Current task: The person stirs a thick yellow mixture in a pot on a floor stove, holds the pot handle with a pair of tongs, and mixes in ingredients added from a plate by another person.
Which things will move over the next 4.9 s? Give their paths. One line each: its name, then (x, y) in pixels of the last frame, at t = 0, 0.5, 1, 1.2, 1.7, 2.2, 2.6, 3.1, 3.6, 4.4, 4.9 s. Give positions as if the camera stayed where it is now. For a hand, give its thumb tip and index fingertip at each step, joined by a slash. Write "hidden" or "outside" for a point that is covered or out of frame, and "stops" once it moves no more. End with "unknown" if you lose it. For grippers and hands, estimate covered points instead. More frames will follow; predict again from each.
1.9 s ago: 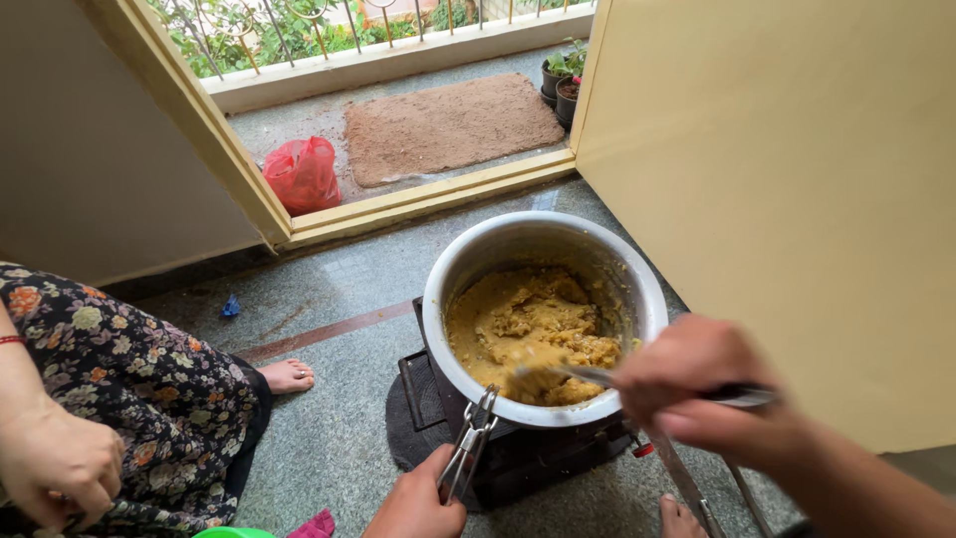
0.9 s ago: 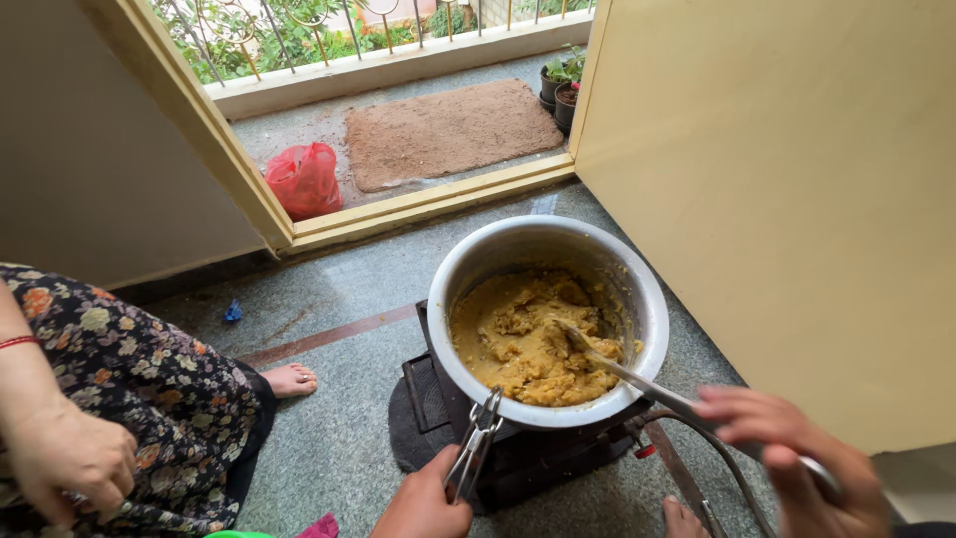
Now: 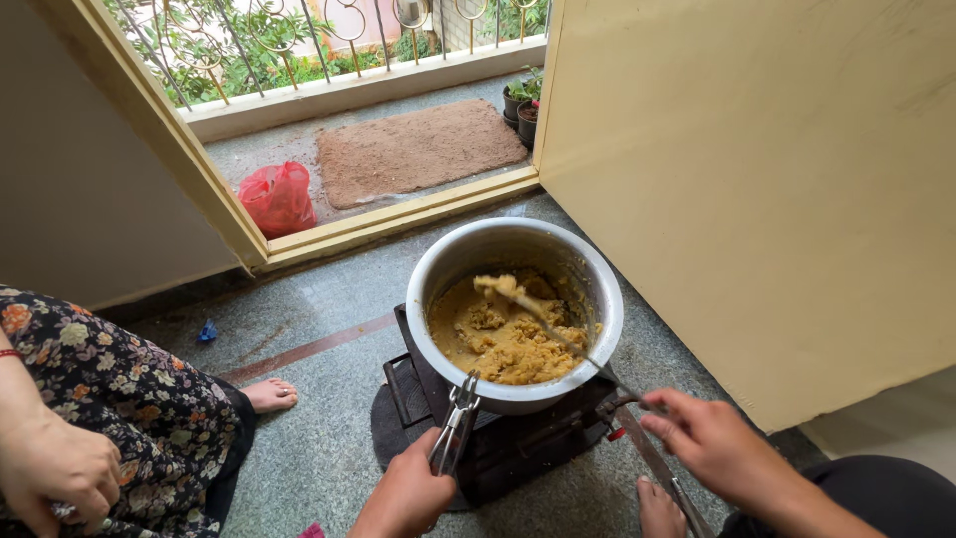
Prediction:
long steel slotted spoon: (590, 360) (596, 345) (592, 353) (594, 353) (598, 262) (523, 329) (626, 330) (552, 307) (618, 292) (587, 282) (559, 261)
right hand: (642, 419)/(643, 406) (649, 394)/(666, 412) (652, 402)/(670, 404) (658, 397)/(678, 405) (631, 280)/(631, 281) (573, 344)/(547, 312) (716, 336)/(665, 320) (597, 313)/(596, 310) (681, 288)/(663, 286) (615, 249)/(621, 254) (567, 216)/(581, 215)

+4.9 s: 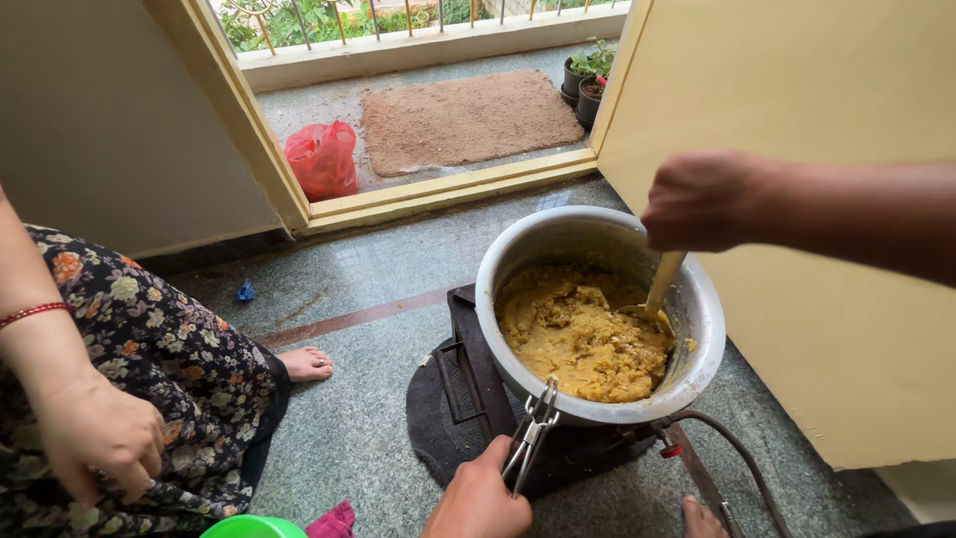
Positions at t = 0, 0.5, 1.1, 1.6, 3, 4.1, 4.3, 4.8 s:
long steel slotted spoon: (666, 272) (689, 268) (722, 354) (667, 384) (655, 379) (681, 335) (694, 333) (774, 294)
right hand: (682, 220)/(704, 221) (731, 205)/(736, 205) (797, 349)/(782, 326) (711, 416)/(714, 389) (701, 408)/(731, 410) (762, 399)/(751, 370) (769, 409)/(764, 379) (901, 349)/(871, 318)

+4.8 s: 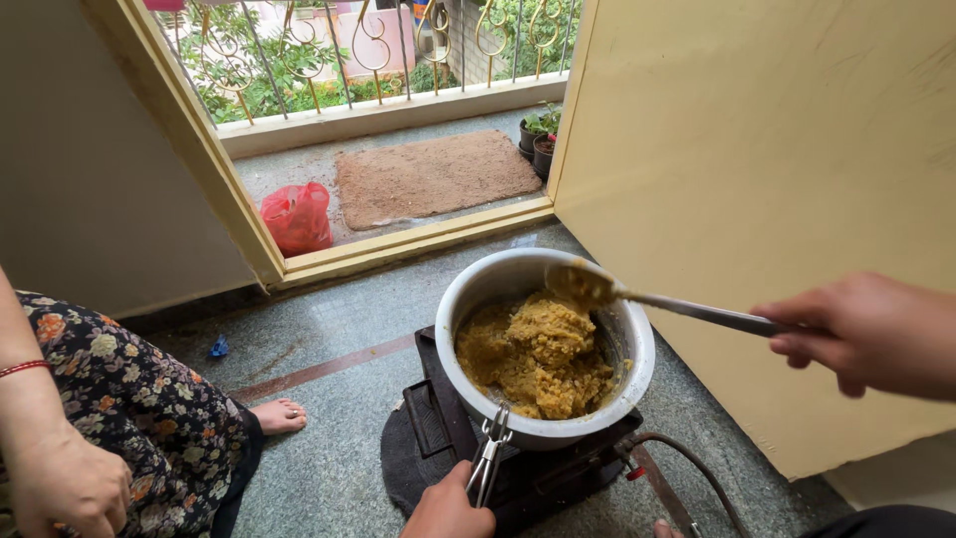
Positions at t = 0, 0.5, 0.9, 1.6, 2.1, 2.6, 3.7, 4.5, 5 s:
long steel slotted spoon: (680, 306) (651, 303) (599, 355) (552, 375) (615, 348) (626, 373) (654, 390) (579, 352) (558, 325)
left hand: (475, 510)/(472, 487) (482, 513)/(476, 473) (474, 496)/(476, 481) (476, 503)/(470, 472) (491, 519)/(483, 473) (486, 510)/(480, 476) (483, 519)/(473, 488) (479, 502)/(470, 471) (480, 505)/(471, 467)
right hand: (774, 341)/(755, 320) (722, 301)/(706, 300) (637, 314)/(644, 314) (601, 418)/(585, 388) (694, 361)/(675, 355) (691, 398)/(674, 391) (738, 449)/(708, 414) (582, 338)/(574, 362) (563, 301)/(570, 334)

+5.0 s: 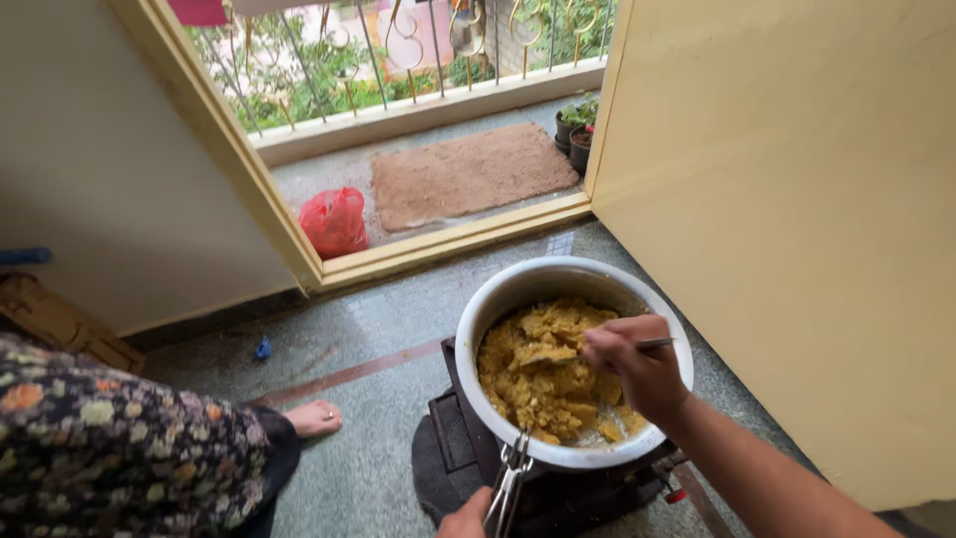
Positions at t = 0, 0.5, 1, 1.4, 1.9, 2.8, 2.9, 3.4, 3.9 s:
long steel slotted spoon: (586, 354) (574, 294) (603, 389) (660, 342) (574, 340) (596, 392) (603, 388) (591, 413) (651, 396)
right hand: (592, 328)/(600, 364) (616, 250)/(608, 270) (637, 390)/(657, 425) (720, 318)/(734, 314) (594, 331)/(616, 363) (624, 364)/(641, 388) (638, 348)/(647, 380) (618, 368)/(641, 399) (694, 349)/(687, 372)

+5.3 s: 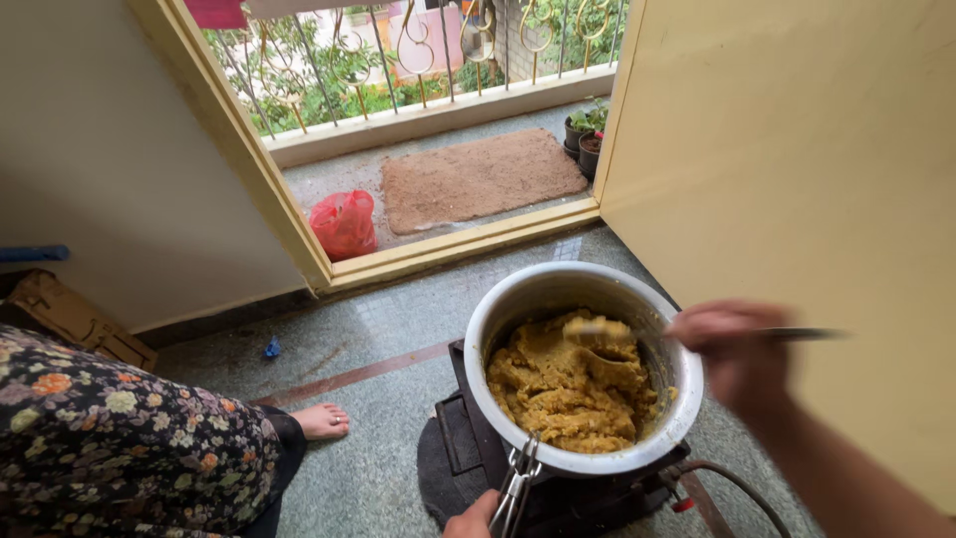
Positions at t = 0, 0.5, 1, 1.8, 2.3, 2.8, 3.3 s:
long steel slotted spoon: (665, 333) (707, 313) (652, 330) (682, 365) (625, 374) (651, 308) (629, 287)
right hand: (693, 323)/(706, 344) (778, 293)/(783, 329) (677, 309)/(685, 338) (750, 359)/(770, 379) (662, 359)/(670, 381) (663, 293)/(658, 310) (628, 208)/(642, 186)

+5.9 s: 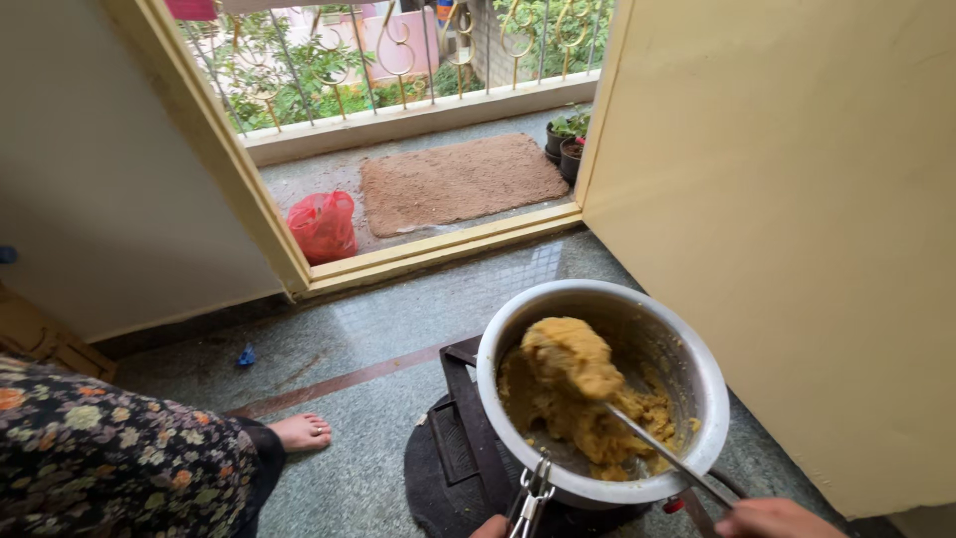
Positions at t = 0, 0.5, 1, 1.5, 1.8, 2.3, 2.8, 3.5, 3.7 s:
long steel slotted spoon: (650, 441) (711, 434) (710, 431) (690, 438) (704, 421) (671, 437) (661, 428) (650, 342) (599, 355)
steel tongs: (530, 501) (531, 500) (507, 500) (531, 510) stops
left hand: (519, 534)/(522, 530) outside/(506, 534) outside/(484, 533) outside outside outside outside outside outside
right hand: (718, 515)/(720, 521) (764, 491)/(748, 468) (764, 497)/(785, 489) (751, 519)/(756, 499) (792, 507)/(759, 493) (767, 529)/(741, 490) (744, 520)/(718, 473) (704, 370)/(685, 368) (639, 366)/(629, 370)

